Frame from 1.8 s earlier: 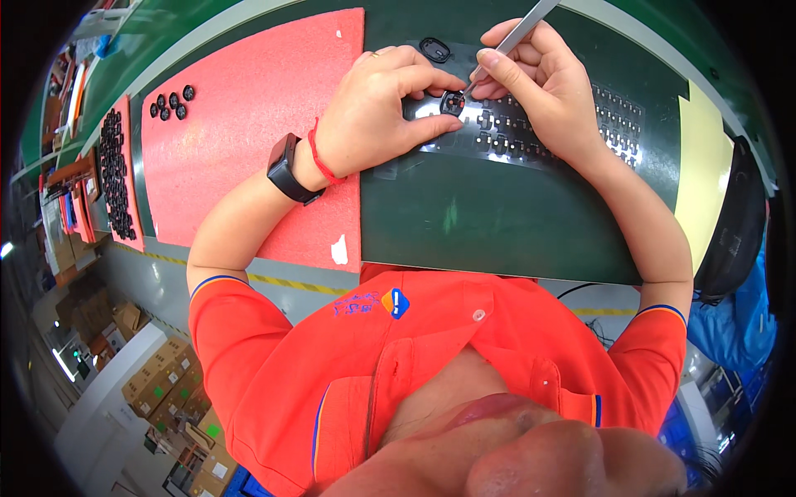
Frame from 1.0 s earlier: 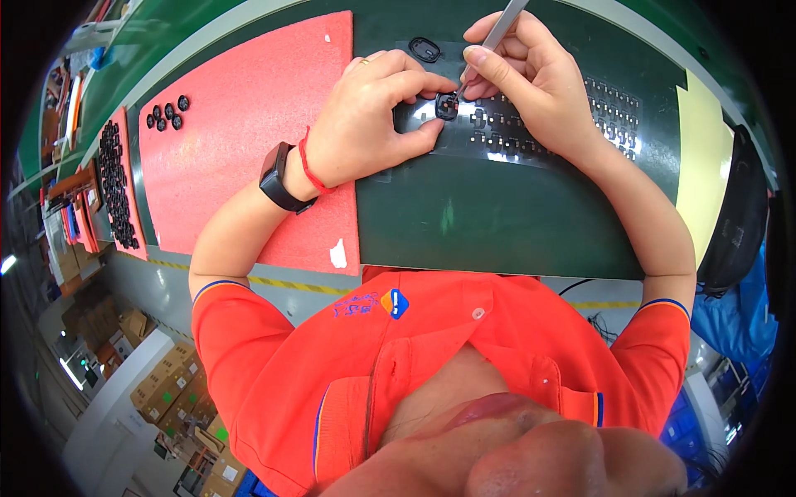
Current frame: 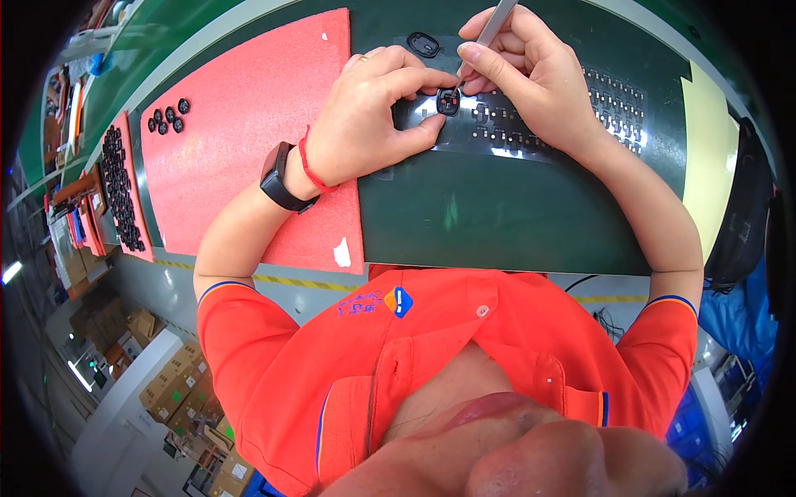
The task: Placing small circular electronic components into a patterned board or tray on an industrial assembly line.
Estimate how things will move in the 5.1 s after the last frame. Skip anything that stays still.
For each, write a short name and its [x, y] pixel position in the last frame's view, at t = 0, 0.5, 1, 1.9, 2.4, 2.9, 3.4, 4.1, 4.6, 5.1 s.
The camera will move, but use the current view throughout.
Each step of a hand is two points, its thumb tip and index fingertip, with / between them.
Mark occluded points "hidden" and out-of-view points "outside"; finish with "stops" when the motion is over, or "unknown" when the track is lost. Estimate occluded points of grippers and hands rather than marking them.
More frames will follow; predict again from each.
metal tweezers: [488, 34] [489, 35] [490, 34] [533, 57] [520, 35] [514, 38] [519, 30] [528, 29] [522, 32] [529, 31]
black oval plastic housing: [448, 101] [449, 101] [449, 101] [446, 102] [446, 104] [445, 104] [444, 101] [198, 99] [192, 107] [192, 107]
black oval plastic housing: hidden hidden hidden hidden hidden hidden hidden outside outside [406, 50]
left hand: [433, 119]/[449, 88] [432, 119]/[451, 86] [432, 119]/[450, 86] [433, 117]/[451, 87] [433, 119]/[453, 90] [431, 119]/[452, 91] [435, 111]/[449, 82] [219, 83]/[203, 64] outside [442, 62]/[423, 34]
right hand: [465, 51]/[468, 35] [466, 54]/[470, 38] [467, 57]/[471, 41] [475, 91]/[475, 58] [490, 65]/[484, 37] [482, 74]/[476, 51] [478, 75]/[472, 53] [496, 50]/[488, 33] [487, 63]/[482, 41] [494, 56]/[490, 39]

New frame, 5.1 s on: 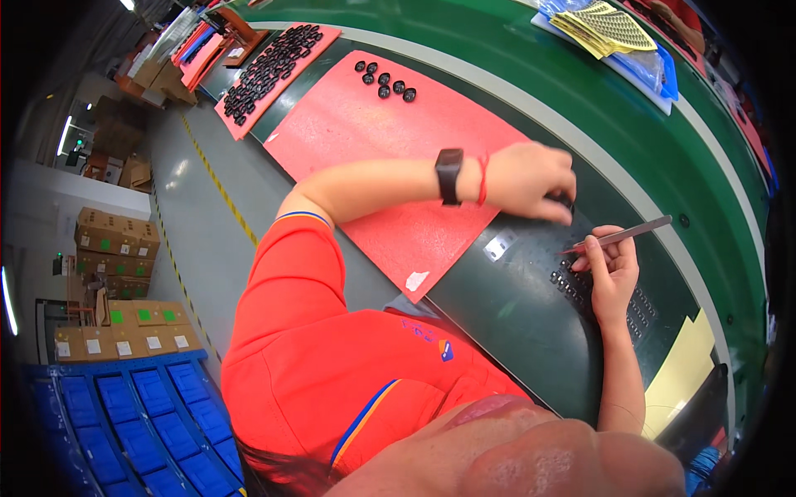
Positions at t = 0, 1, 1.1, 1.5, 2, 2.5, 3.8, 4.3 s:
metal tweezers: [618, 236] [631, 231] [631, 231] [626, 231] [625, 231] [625, 233] [605, 232] [599, 230]
black oval plastic housing: [562, 199] hidden hidden hidden hidden hidden [546, 247] [547, 247]
left hand: [565, 219]/[567, 196] [523, 273]/[563, 264] [522, 273]/[563, 264] [523, 275]/[563, 264] [524, 275]/[562, 264] [524, 277]/[560, 265] [527, 254]/[547, 242] [529, 254]/[548, 242]
right hand: [591, 238]/[595, 226] [608, 232]/[610, 224] [607, 232]/[610, 224] [609, 231]/[609, 225] [606, 234]/[608, 225] [609, 234]/[611, 225] [582, 237]/[585, 225] [580, 235]/[583, 225]

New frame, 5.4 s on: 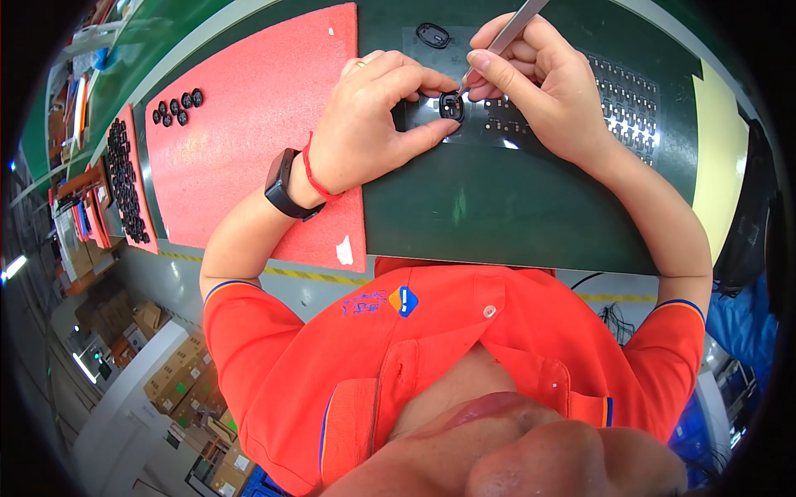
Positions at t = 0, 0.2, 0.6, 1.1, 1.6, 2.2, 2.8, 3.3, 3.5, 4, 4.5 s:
metal tweezers: [501, 42] [503, 42] [537, 62] [551, 49] [533, 38] [535, 25] [558, 11] [531, 20] [531, 26] stops
black oval plastic housing: [451, 107] [452, 106] [451, 107] [450, 105] [452, 104] [268, 54] [204, 87] stops
black oval plastic housing: hidden hidden hidden hidden hidden hidden outside [417, 38] [460, 100] [460, 103] [461, 107]
left hand: [444, 124]/[450, 91] [444, 124]/[450, 92] [444, 123]/[450, 90] [444, 123]/[452, 92] [445, 122]/[457, 91] [277, 57]/[268, 44] outside [426, 32]/outside [473, 128]/[462, 87] [468, 130]/[482, 90] [470, 130]/[481, 99]
right hand: [476, 59]/[480, 47] [478, 61]/[482, 49] [480, 89]/[479, 73] [496, 76]/[493, 59] [492, 84]/[486, 64] [503, 50]/[495, 34] [520, 25]/[516, 13] [511, 40]/[507, 30] [511, 46]/[507, 34] [511, 44]/[508, 33] [518, 46]/[514, 34]

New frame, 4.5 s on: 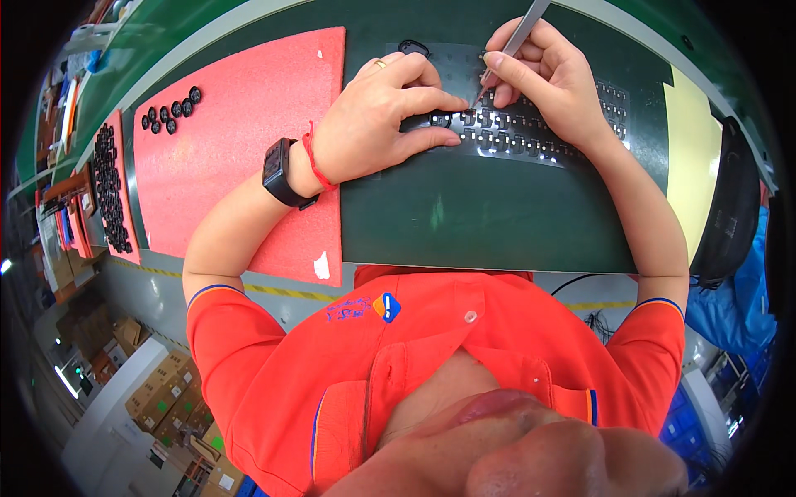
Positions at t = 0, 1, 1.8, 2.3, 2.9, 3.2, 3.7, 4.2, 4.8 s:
metal tweezers: [511, 46] [503, 45] [489, 51] [489, 50] [489, 54] [490, 56] [516, 54] [543, 54] [511, 52]
left hand: [449, 141]/[460, 111] [435, 138]/[440, 93] [430, 128]/[446, 96] [438, 133]/[447, 101] [441, 134]/[445, 100] [440, 135]/[444, 100] [439, 131]/[447, 100] stops
right hand: [495, 60]/[491, 50] [490, 49]/[486, 36] [471, 61]/[472, 49] [469, 62]/[472, 52] unknown

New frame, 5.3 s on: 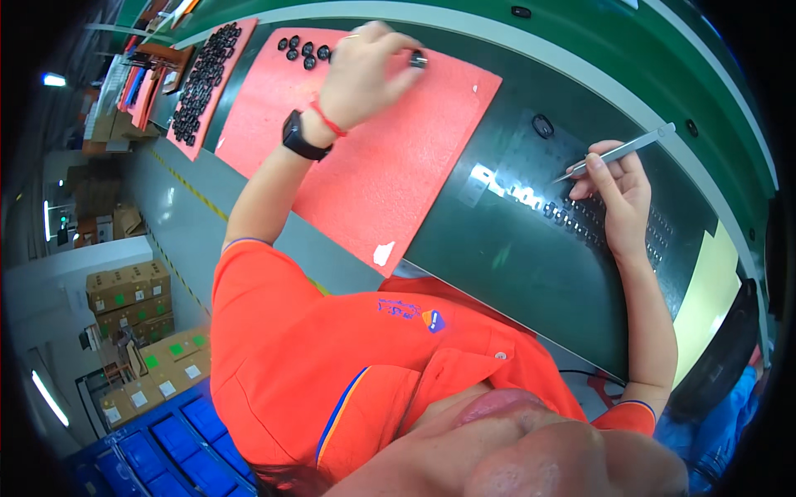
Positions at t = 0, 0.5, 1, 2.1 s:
metal tweezers: [616, 153] [613, 155] [612, 156] [605, 168]
black oval plastic housing: [418, 58] [378, 67] stops
black oval plastic housing: [521, 12] [521, 12] hidden [539, 191]
left hand: [425, 71]/[423, 55] [463, 23]/outside [531, 56]/[534, 40] [531, 211]/[550, 201]
right hand: [597, 157]/[592, 145] [591, 160]/[588, 150] [584, 168]/[585, 156] [589, 174]/[586, 164]

